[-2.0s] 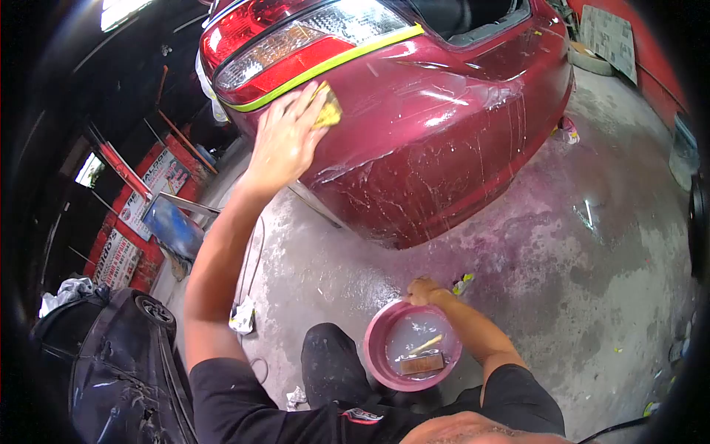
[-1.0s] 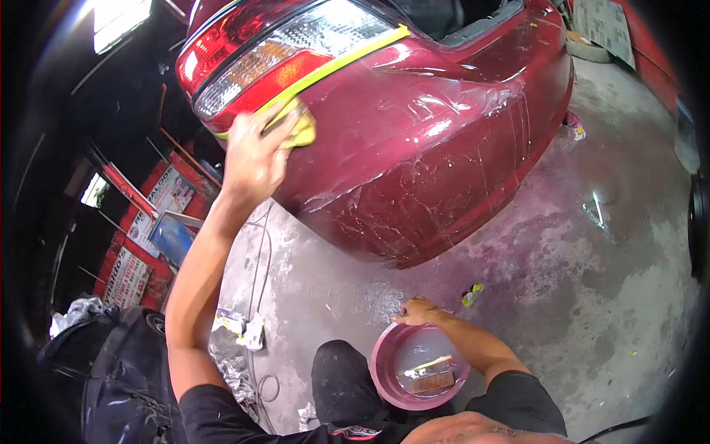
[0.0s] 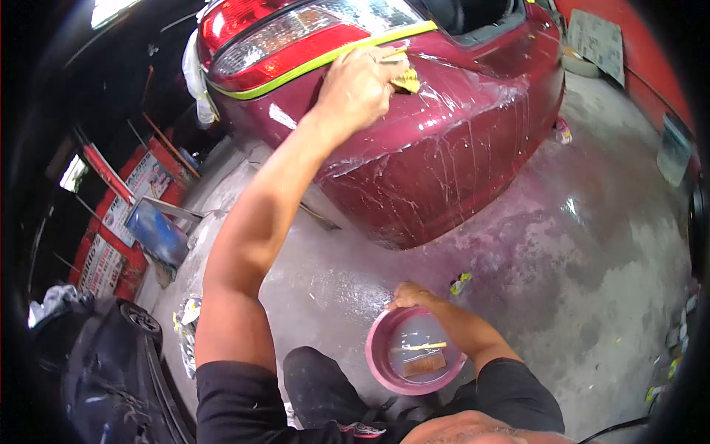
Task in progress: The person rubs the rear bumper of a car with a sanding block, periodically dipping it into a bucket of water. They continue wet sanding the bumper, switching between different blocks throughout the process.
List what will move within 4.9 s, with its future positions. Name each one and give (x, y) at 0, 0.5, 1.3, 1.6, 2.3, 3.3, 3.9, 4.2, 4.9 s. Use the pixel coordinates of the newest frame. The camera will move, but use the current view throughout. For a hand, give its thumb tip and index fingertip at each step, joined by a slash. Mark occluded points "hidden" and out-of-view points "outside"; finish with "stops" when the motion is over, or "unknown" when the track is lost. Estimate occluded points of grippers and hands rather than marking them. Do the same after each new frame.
yellow-backed sandpaper sheet: (403, 75) (437, 55) (454, 73) (405, 130) (443, 113) (356, 84) (346, 143) (327, 97) (305, 102)
dark flat sanding block: (394, 69) (429, 49) (445, 66) (393, 121) (431, 103) (343, 78) (335, 138) (317, 93) (296, 95)
left hand: (385, 80)/(404, 59) (418, 61)/(437, 47) (437, 81)/(452, 64) (379, 138)/(411, 111) (423, 118)/(451, 97) (337, 99)/(353, 67) (326, 157)/(345, 129) (311, 111)/(326, 83) (287, 115)/(305, 85)

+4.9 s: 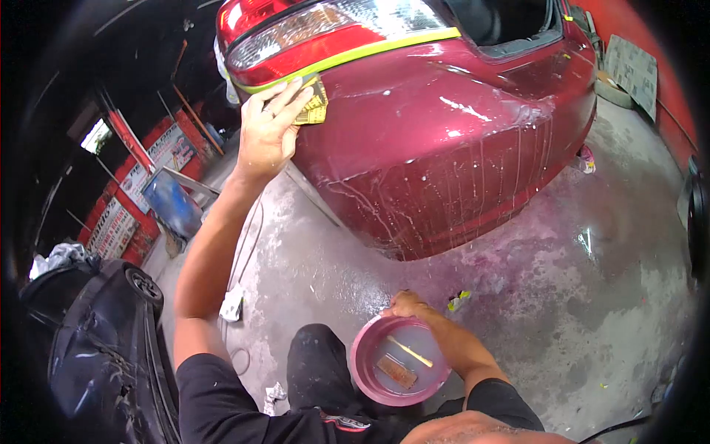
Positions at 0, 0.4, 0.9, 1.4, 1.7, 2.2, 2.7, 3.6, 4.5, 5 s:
yellow-backed sandpaper sheet: (312, 103) (322, 115) (371, 112) (360, 93) (350, 115) (399, 135) (388, 306) hidden (354, 99) (309, 166)
dark flat sanding block: (303, 95) (308, 112) (355, 108) (345, 85) (335, 109) (384, 135) (412, 332) hidden (351, 105) (312, 159)
left hand: (293, 115)/(312, 86) (311, 124)/(327, 99) (355, 124)/(378, 100) (350, 101)/(362, 78) (338, 127)/(355, 102) (385, 151)/(399, 125) (392, 308)/(393, 300) (412, 312)/(412, 306) (394, 313)/(393, 308) (399, 314)/(395, 312)
right hand: (381, 314)/(393, 307) (379, 315)/(391, 306) (381, 312)/(391, 304) (381, 313)/(395, 308) (383, 314)/(394, 305) (395, 280)/(404, 275) (383, 335)/(391, 305) (399, 352)/(410, 347) (355, 108)/(351, 84) (315, 179)/(303, 156)

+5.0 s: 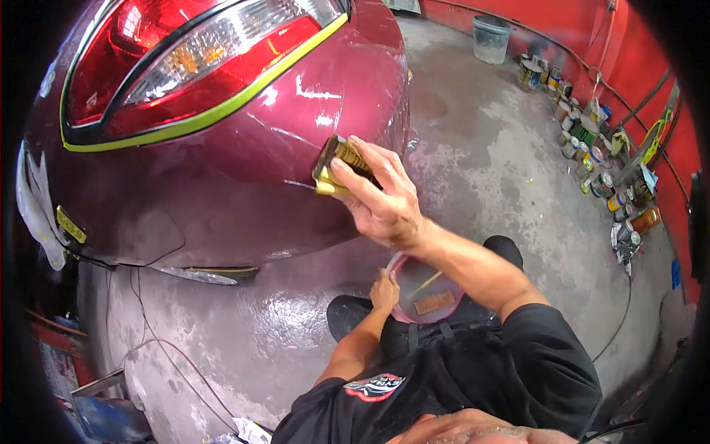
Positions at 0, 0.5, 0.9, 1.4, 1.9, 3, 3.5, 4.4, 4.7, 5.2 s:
yellow-backed sandpaper sheet: (338, 170) (371, 75) (384, 57) (352, 71) (358, 140) (387, 40) (397, 80) (370, 34) (360, 58) (377, 40)
dark flat sanding block: (338, 161) (366, 77) (380, 61) (352, 76) (355, 133) (386, 45) (392, 82) (366, 38) (362, 62) (376, 45)
right hand: (346, 181)/(335, 161) (377, 87)/(369, 70) (388, 60)/(382, 51) (354, 85)/(350, 70) (362, 150)/(356, 132) (388, 46)/(390, 44) (396, 93)/(400, 76) (370, 38)/(374, 38) (367, 65)/(370, 62) (375, 50)/(379, 49)

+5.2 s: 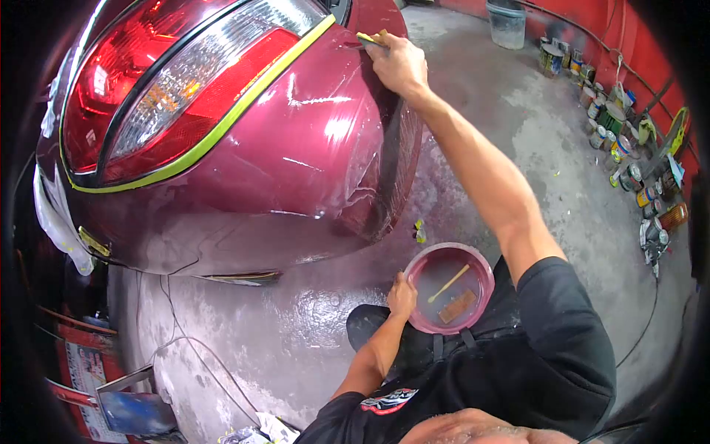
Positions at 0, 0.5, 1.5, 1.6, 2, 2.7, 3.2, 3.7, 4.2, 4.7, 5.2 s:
yellow-backed sandpaper sheet: (368, 39) (349, 145) (437, 252) (440, 288) (423, 290) (423, 284) stops
dark flat sanding block: (368, 44) (344, 140) (442, 256) (445, 296) (446, 266) (404, 40) (363, 212) (404, 46) (393, 176) (443, 286) hidden
left hand: (411, 275)/(402, 276) (411, 273)/(403, 271) (411, 273)/(406, 267) (418, 275)/(431, 278) (418, 279)/(427, 274) (416, 279)/(410, 274) stops
right hand: (367, 51)/(373, 48) (365, 133)/(366, 117) (436, 257)/(439, 249) (437, 292)/(444, 276) (450, 277)/(445, 259) (407, 45)/(402, 30) (380, 222)/(364, 211) (407, 55)/(404, 39) (401, 193)/(394, 172) (449, 279)/(444, 272) (440, 295)/(436, 293)

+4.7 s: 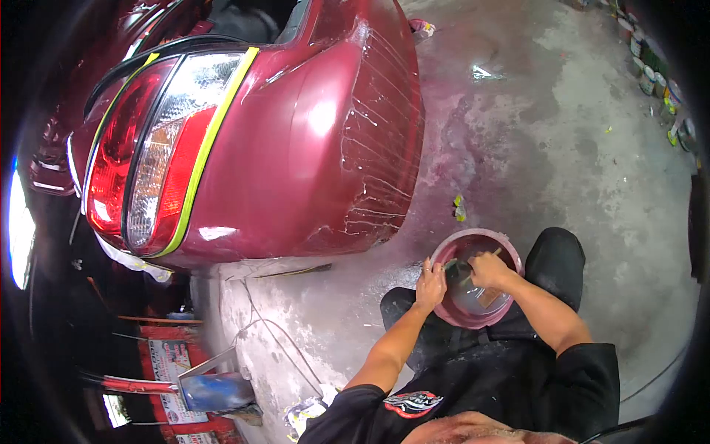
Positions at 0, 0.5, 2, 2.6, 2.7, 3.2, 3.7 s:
yellow-backed sandpaper sheet: (449, 270) (449, 270) (407, 247) (417, 257) (417, 260) (409, 264) (404, 264)
dark flat sanding block: (468, 277) hidden (435, 245) (413, 249) (411, 251) (432, 266) (426, 266)
left hand: (443, 270)/(438, 264) (442, 268)/(439, 263) (410, 240)/(400, 252) (402, 258)/(397, 248) (404, 257)/(400, 244) (405, 270)/(395, 259) (400, 267)/(394, 262)
right hand: (474, 270)/(471, 261) (470, 285)/(468, 280) (424, 251)/(415, 246) (407, 242)/(400, 235) (408, 246)/(398, 236) (416, 268)/(411, 252) (415, 265)/(409, 251)

